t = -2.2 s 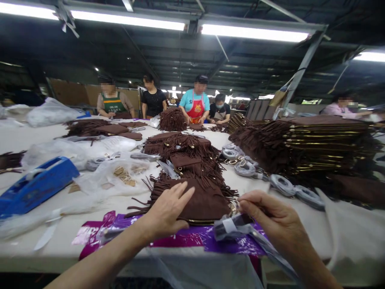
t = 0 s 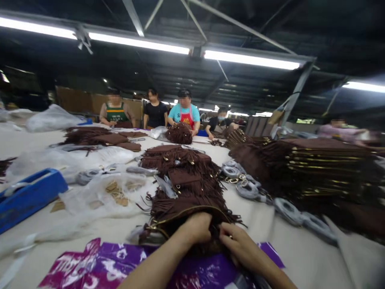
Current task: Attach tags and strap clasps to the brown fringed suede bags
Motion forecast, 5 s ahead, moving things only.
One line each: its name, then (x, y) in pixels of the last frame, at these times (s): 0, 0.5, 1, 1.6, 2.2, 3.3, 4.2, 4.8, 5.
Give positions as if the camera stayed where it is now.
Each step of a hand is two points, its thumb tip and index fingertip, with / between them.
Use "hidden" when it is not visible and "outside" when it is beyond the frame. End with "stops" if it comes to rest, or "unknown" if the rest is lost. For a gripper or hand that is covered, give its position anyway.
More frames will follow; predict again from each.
brown fringed suede bag: (189, 217) (187, 222) (182, 223) (175, 218) (177, 221) (178, 222) (178, 224) (194, 229) (193, 223)
coiled plastic-wrapped strap with gold clasps: (242, 283) outside outside (226, 264) (226, 265) (225, 267) (223, 274) (196, 259) hidden
left hand: (209, 238)/(215, 228) (204, 230)/(213, 225) unknown
right hand: (224, 240)/(226, 247) (223, 237)/(218, 240) (213, 226)/(214, 231) (210, 194)/(206, 193) (221, 208)/(216, 215) (222, 215)/(220, 224) (223, 234)/(218, 227) (198, 282)/(197, 267) (182, 239)/(176, 231)

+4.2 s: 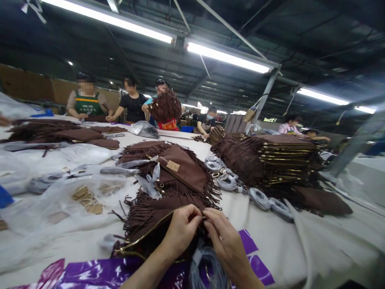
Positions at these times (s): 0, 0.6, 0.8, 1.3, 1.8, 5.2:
brown fringed suede bag: (161, 225) (178, 227) (177, 221) (171, 236) (179, 245) hidden
coiled plastic-wrapped strap with gold clasps: (206, 269) (180, 258) hidden hidden hidden hidden
left hand: (200, 218)/(201, 224) (161, 228)/(164, 237) (163, 242)/(168, 246) (100, 287)/(117, 280) outside (175, 155)/(172, 156)
right hand: (207, 228)/(201, 222) (182, 281)/(181, 266) (166, 240)/(159, 232) outside outside/(110, 288) unknown

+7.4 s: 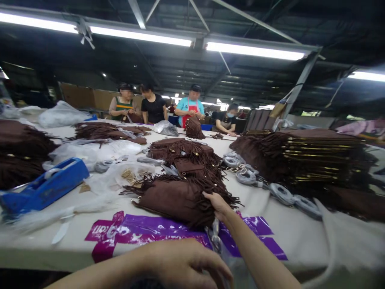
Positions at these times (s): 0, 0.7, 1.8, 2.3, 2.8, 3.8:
brown fringed suede bag: hidden (176, 200) (187, 198) stops
left hand: (208, 278)/(230, 283) (181, 221)/(192, 221) (212, 244)/(214, 241) (146, 225)/(162, 218) (101, 182)/(107, 178) (106, 188)/(112, 184)

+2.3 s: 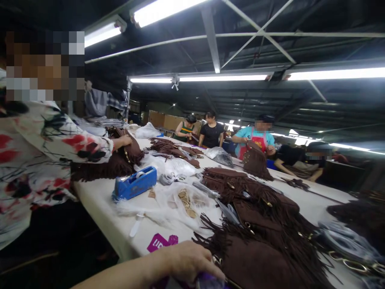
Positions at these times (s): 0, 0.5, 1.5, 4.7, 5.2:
left hand: (201, 269)/(221, 273) (166, 192)/(171, 190) (168, 199)/(173, 197) (262, 288)/outside outside

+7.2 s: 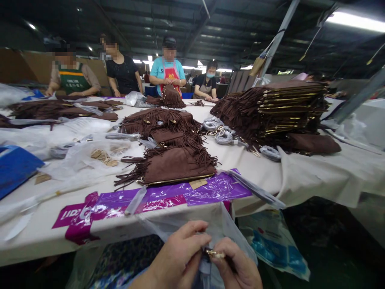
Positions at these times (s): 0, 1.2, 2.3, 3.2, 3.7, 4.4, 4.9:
coiled plastic-wrapped strap with gold clasps: (206, 271) (203, 259) (210, 235) (218, 178) (214, 187) (232, 190) (233, 192)
left hand: (207, 251)/(222, 247) (201, 238)/(206, 244) (214, 210)/(213, 219) (160, 169)/(161, 173) (160, 165)/(163, 166) (189, 168)/(192, 169) (187, 164)/(194, 161)
right hand: (214, 253)/(214, 262) (210, 232)/(212, 239) unknown

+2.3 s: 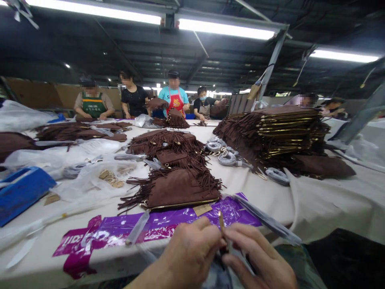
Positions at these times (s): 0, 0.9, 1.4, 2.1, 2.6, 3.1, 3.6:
coiled plastic-wrapped strap with gold clasps: (217, 275) (223, 206) (220, 215) (240, 219) (241, 222) (239, 220) (241, 215)
left hand: (220, 244)/(220, 254) (166, 192)/(166, 196) (165, 187)/(168, 189) (194, 191)/(198, 193) (192, 186)/(199, 183) (193, 185)/(199, 180) (194, 187)/(203, 183)

